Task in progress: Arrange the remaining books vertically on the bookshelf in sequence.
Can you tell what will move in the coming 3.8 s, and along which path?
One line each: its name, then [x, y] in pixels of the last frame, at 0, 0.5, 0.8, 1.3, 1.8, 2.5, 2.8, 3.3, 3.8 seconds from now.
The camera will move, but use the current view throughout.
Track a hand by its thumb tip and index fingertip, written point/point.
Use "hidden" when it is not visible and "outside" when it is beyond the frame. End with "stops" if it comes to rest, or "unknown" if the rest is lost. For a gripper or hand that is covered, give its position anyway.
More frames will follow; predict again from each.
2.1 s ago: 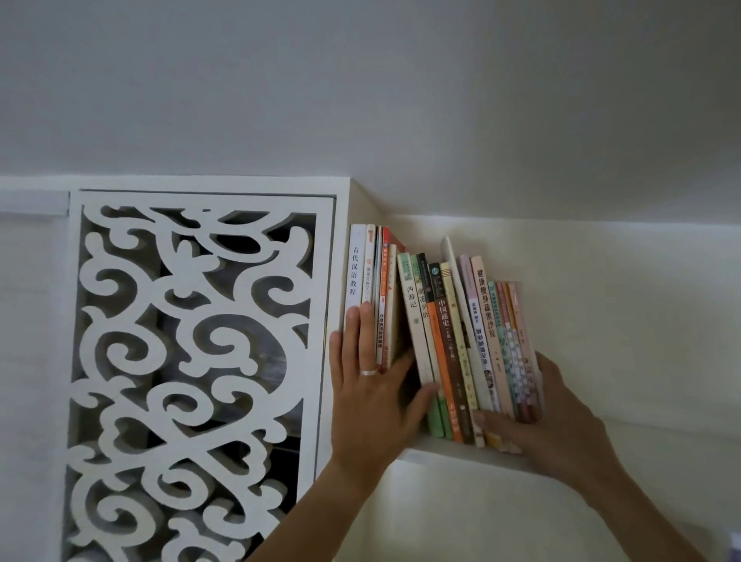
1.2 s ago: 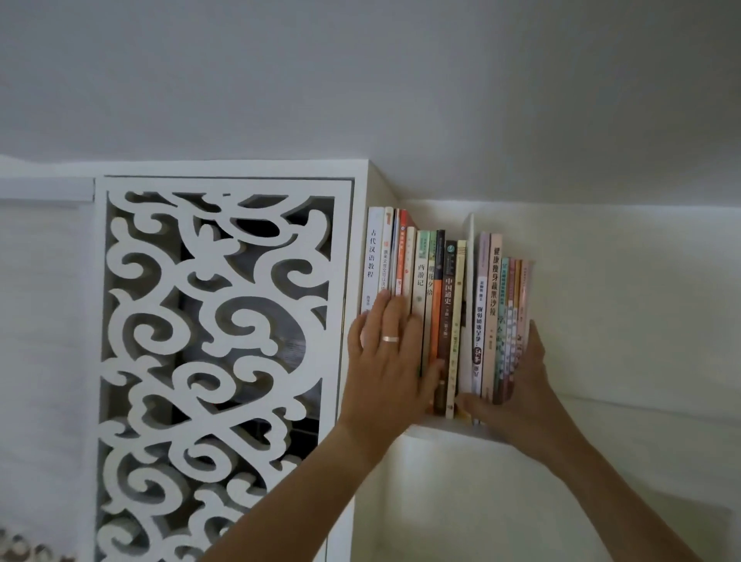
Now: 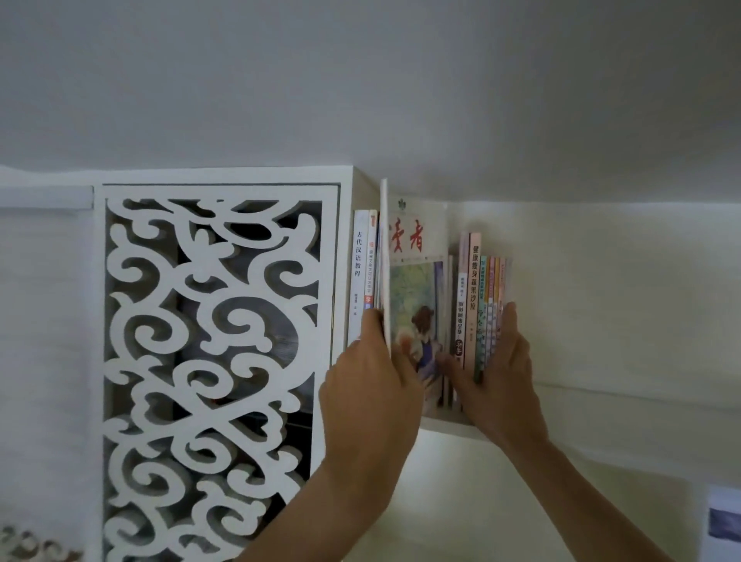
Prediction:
magazine with red title and illustrated cover: [411, 304] [369, 297] [354, 293] [358, 296] [348, 294] [401, 295] [418, 298] [406, 295] [416, 302]
cream book with red lettering: [388, 291] [388, 291] [388, 291] [388, 291] [389, 300] [431, 307] [433, 307] [436, 306] [439, 285]
white book with green spine ends: [403, 314] [403, 314] [403, 314] [403, 314] [407, 306] [438, 308] stops
slim cream and green book: [412, 314] [412, 314] [412, 314] [412, 314] [415, 306] [447, 308] stops
black and orange book: [420, 314] [420, 314] [420, 314] [420, 314] [424, 306] [456, 308] stops
dark brown book: [429, 317] [429, 317] [429, 317] [429, 317] [434, 300] [466, 299] [466, 301] stops
pale yellow book: [438, 314] [438, 314] [438, 314] [438, 314] [443, 288] [476, 287] [476, 289] stops
pair of lilac and pink books: [468, 315] [461, 309] [461, 308] [461, 301] [464, 294] [496, 299] [495, 297] [494, 295] [496, 288]
bunch of thin colourful books: [492, 319] [488, 303] [487, 300] [487, 301] [489, 323] [521, 328] [520, 326] stops
left hand: [400, 326]/[392, 324] [359, 340]/[354, 335] [339, 345]/[335, 338] [342, 345]/[333, 340] [334, 350]/[330, 343] [407, 345]/[395, 335] [402, 338]/[387, 323] [405, 330]/[390, 308] [429, 294]/[416, 285]
right hand: [439, 358]/[513, 305] [394, 356]/[506, 311] [389, 345]/[503, 310] [388, 340]/[486, 300] [381, 341]/[460, 290] [401, 341]/[492, 289] [421, 325]/[496, 292] [407, 343]/[496, 292] [430, 340]/[500, 290]

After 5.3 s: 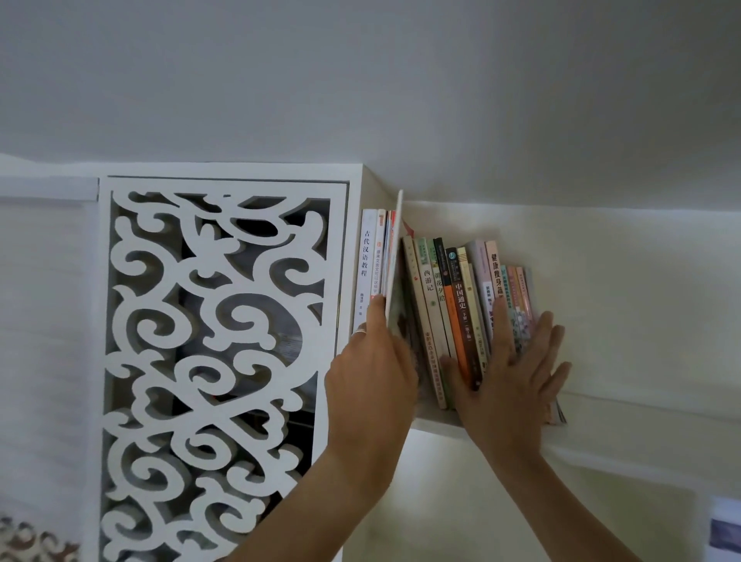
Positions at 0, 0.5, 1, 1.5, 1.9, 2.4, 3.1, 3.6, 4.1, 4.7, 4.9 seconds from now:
magazine with red title and illustrated cover: [396, 295] hidden hidden [315, 384] hidden hidden [442, 366] [427, 316] [415, 287] [402, 282] [410, 288]
red book: [396, 290] [396, 290] [396, 290] [396, 290] [403, 225] [409, 257] [405, 230] [423, 263] [424, 280] [418, 299] [404, 279]
cream book with red lettering: [425, 322] [413, 306] [414, 302] [418, 299] [417, 295] [420, 290] [428, 287] [434, 284] [433, 289] [433, 318] [432, 320]
white book with green spine ends: [435, 319] [430, 296] [428, 296] [429, 291] [429, 295] [430, 293] [435, 292] [440, 291] [439, 290] [439, 322] [438, 323]
slim cream and green book: [445, 319] [440, 296] [439, 296] [438, 291] [440, 295] [439, 293] [443, 292] [450, 291] [449, 290] [450, 323] [448, 323]
black and orange book: [454, 319] [449, 299] [449, 299] [447, 292] [448, 291] [449, 293] [450, 292] [459, 294] [457, 294] [458, 323] [456, 323]
dark brown book: [465, 319] [461, 303] [461, 299] [459, 292] [457, 282] [458, 283] [458, 282] [468, 281] [467, 288] [469, 325] [467, 325]
pale yellow book: [476, 315] [471, 297] [470, 292] [468, 288] [466, 271] [466, 270] [466, 270] [476, 266] [475, 270] [479, 322] [477, 322]
pair of lilac and pink books: [492, 301] [499, 329] [499, 333] [499, 331] [498, 331] [501, 331] [499, 331] [507, 330] [506, 327] [498, 309] [494, 311]
bunch of thin colourful books: [522, 319] [529, 346] [529, 347] [531, 345] [530, 344] [534, 345] [533, 344] [538, 345] [538, 343] [528, 315] [522, 309]
left hand: [388, 322]/[379, 297] [315, 355]/[314, 334] [338, 358]/[331, 330] [343, 360]/[337, 336] [358, 361]/[353, 339] [365, 331]/[366, 337] [383, 347]/[388, 346] [369, 307]/[382, 315] [404, 316]/[396, 295] [413, 320]/[379, 277] [403, 321]/[395, 283]
right hand: [443, 360]/[508, 307] [407, 337]/[422, 330] [401, 344]/[416, 334] [419, 340]/[431, 314] [391, 340]/[407, 321] [392, 339]/[407, 308] [405, 339]/[421, 306] [409, 334]/[422, 295] [412, 338]/[420, 297] [453, 346]/[512, 295] [444, 358]/[514, 297]

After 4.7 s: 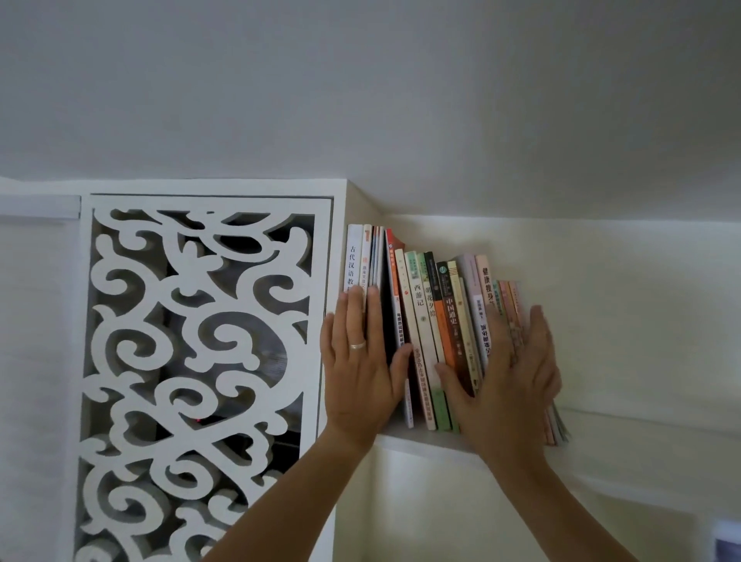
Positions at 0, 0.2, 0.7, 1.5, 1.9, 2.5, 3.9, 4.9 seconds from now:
red book: [398, 319] [384, 298] [405, 311] stops
cream book with red lettering: [416, 338] [414, 340] [412, 344] [442, 340] [447, 350] hidden [492, 317] [405, 316]
white book with green spine ends: [427, 340] [426, 340] [424, 340] [419, 300] [418, 284] hidden hidden [430, 327]
slim cream and green book: [438, 340] [436, 340] [434, 340] [427, 300] [424, 288] hidden hidden [442, 328]
black and orange book: [446, 340] [444, 340] [445, 340] [441, 335] [441, 333] hidden [473, 324] [455, 335]
dark brown book: [457, 342] [456, 341] [455, 343] [454, 339] [453, 337] hidden [483, 321] [467, 335]
pale yellow book: [468, 338] [466, 338] [466, 340] [465, 339] [465, 338] hidden [493, 319] [476, 332]
pair of lilac and pink books: [486, 324] [483, 327] [483, 327] [482, 327] [481, 325] [474, 322] [511, 314] [493, 317]
bunch of thin colourful books: [518, 330] [511, 325] [512, 327] [513, 328] [512, 330] [507, 327] [544, 332] [523, 330]
left hand: [401, 337]/[364, 294] [390, 339]/[381, 299] [421, 356]/[399, 354] [416, 354]/[430, 348] [426, 343]/[434, 355] [355, 311]/[358, 304] [467, 312]/[453, 288] [445, 354]/[425, 304]
right hand: [442, 364]/[500, 310] [433, 376]/[502, 312] [428, 383]/[502, 312] [433, 382]/[500, 316] [442, 381]/[504, 316] [458, 384]/[505, 323] [460, 346]/[537, 319] [438, 364]/[524, 321]

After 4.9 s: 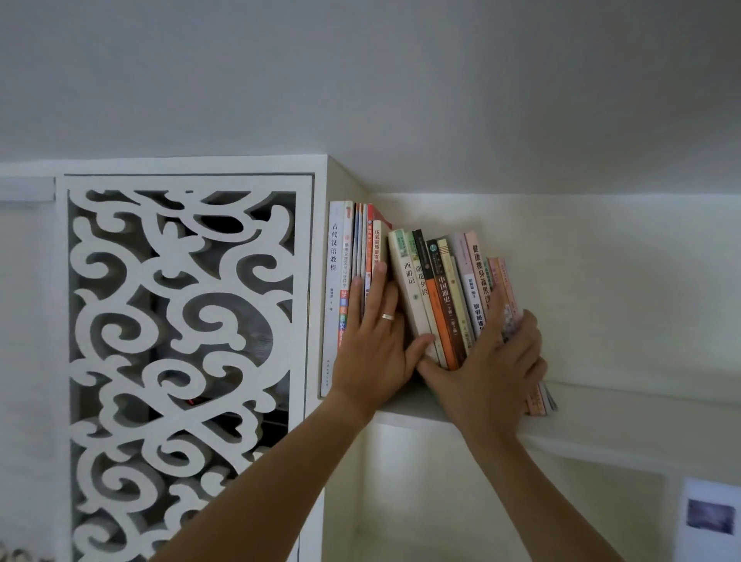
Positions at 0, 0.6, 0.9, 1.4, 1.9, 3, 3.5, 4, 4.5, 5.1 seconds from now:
cream book with red lettering: [377, 284] [383, 265] stops
white book with green spine ends: [415, 304] [413, 315] [412, 316] [393, 274] [386, 272] stops
slim cream and green book: [426, 304] [426, 319] [429, 320] [434, 320] [413, 300] [394, 269] stops
black and orange book: [439, 311] [441, 321] [449, 317] [461, 317] [461, 320] [419, 290] [404, 272] stops
dark brown book: [450, 311] [448, 321] [453, 322] [461, 319] [459, 317] [454, 313] [437, 317] [410, 271] [410, 274] [414, 281]
pale yellow book: [460, 307] [459, 319] [462, 319] [470, 315] [469, 315] [469, 317] [454, 319] [453, 323] [452, 323] [423, 287]
pair of lilac and pink books: [476, 292] [472, 304] [476, 309] [482, 308] [480, 309] [482, 307] [468, 303] [474, 310] [473, 316] [442, 312]
bunch of thin colourful books: [505, 304] [499, 296] [504, 309] [506, 305] [507, 309] [509, 310] [497, 308] [501, 316] [500, 318] [469, 308]
left hand: [429, 329]/[410, 281] [405, 320]/[387, 279] [416, 324]/[387, 282] [391, 319]/[383, 278] [424, 332]/[411, 310] [421, 342]/[417, 294] [459, 362]/[417, 313] [428, 348]/[420, 297] [431, 351]/[427, 328] [425, 338]/[414, 299]
right hand: [422, 339]/[507, 295] [429, 356]/[500, 290] [439, 363]/[526, 290] [442, 359]/[527, 293] [444, 358]/[529, 294] [450, 345]/[526, 298] [451, 333]/[508, 315] [452, 364]/[520, 297] [459, 357]/[506, 327] [427, 339]/[480, 318]

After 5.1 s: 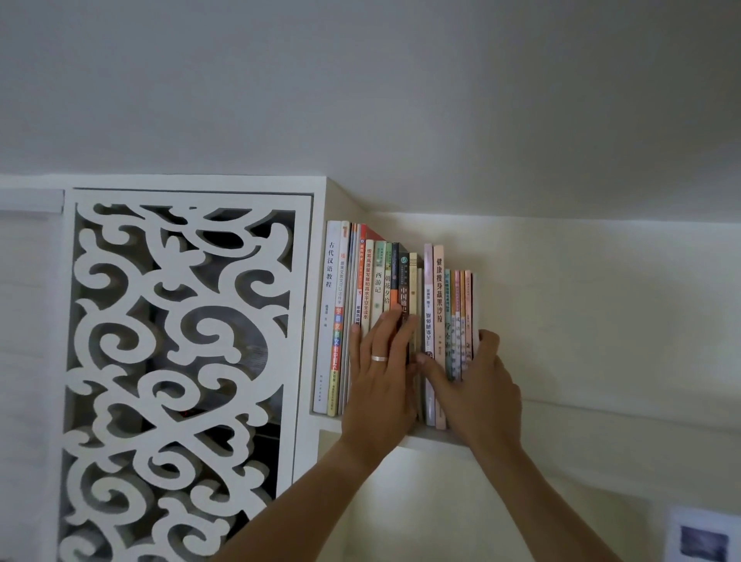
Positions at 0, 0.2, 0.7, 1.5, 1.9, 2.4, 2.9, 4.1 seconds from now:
dark brown book: [403, 292] [403, 292] [403, 292] [403, 292] [403, 292] [403, 292] [403, 292] [463, 322]
pale yellow book: [413, 307] [413, 299] [413, 308] [413, 308] [413, 308] [413, 308] [413, 308] [475, 322]
pair of lilac and pink books: [434, 330] [435, 334] [437, 332] [470, 310] [416, 322] [333, 340] [301, 354] [409, 302]
bunch of thin colourful books: [461, 327] [461, 334] [463, 341] [491, 328] [461, 331] [445, 332] [444, 329] [499, 326]
thin booklets with green and blue covers: hidden hidden hidden hidden hidden [415, 343] [416, 334] [484, 324]
left hand: [417, 355]/[407, 316] [416, 359]/[409, 319] [438, 370]/[419, 327] [470, 328]/[444, 329] [430, 341]/[403, 311] [369, 363]/[347, 333] [344, 367]/[322, 337] [421, 323]/[388, 302]
right hand: [418, 356]/[471, 337] [426, 370]/[475, 343] [444, 367]/[471, 352] [462, 367]/[478, 359] [448, 365]/[459, 357] [444, 365]/[462, 353] [395, 371]/[467, 333] [436, 371]/[519, 337]

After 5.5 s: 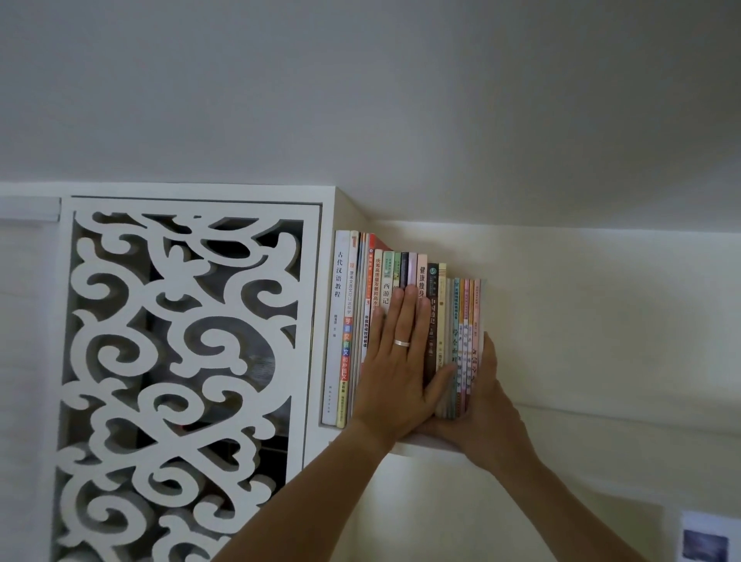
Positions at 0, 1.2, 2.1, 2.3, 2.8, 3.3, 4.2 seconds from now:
dark brown book: [431, 330] [472, 324] stops
pale yellow book: [441, 330] [448, 324] [459, 324] stops
pair of lilac and pink books: [417, 290] [439, 334] stops
bunch of thin colourful books: [467, 345] [480, 342] [502, 355] [496, 354] [496, 348] [505, 338] [516, 357]
thin booklets with green and blue covers: [449, 342] [468, 348] [490, 356] [489, 354] [500, 347] [544, 409] [503, 343]
left hand: [447, 357]/[418, 301] [446, 367]/[437, 317] [462, 349]/[457, 333] [467, 355]/[461, 339] [483, 364]/[464, 335] [484, 323]/[480, 344] [470, 309]/[455, 303]
right hand: [408, 421]/[474, 327] [441, 392]/[487, 331] [487, 398]/[507, 356] [480, 393]/[505, 354] [491, 385]/[497, 356] [497, 393]/[503, 352] [486, 391]/[525, 341]

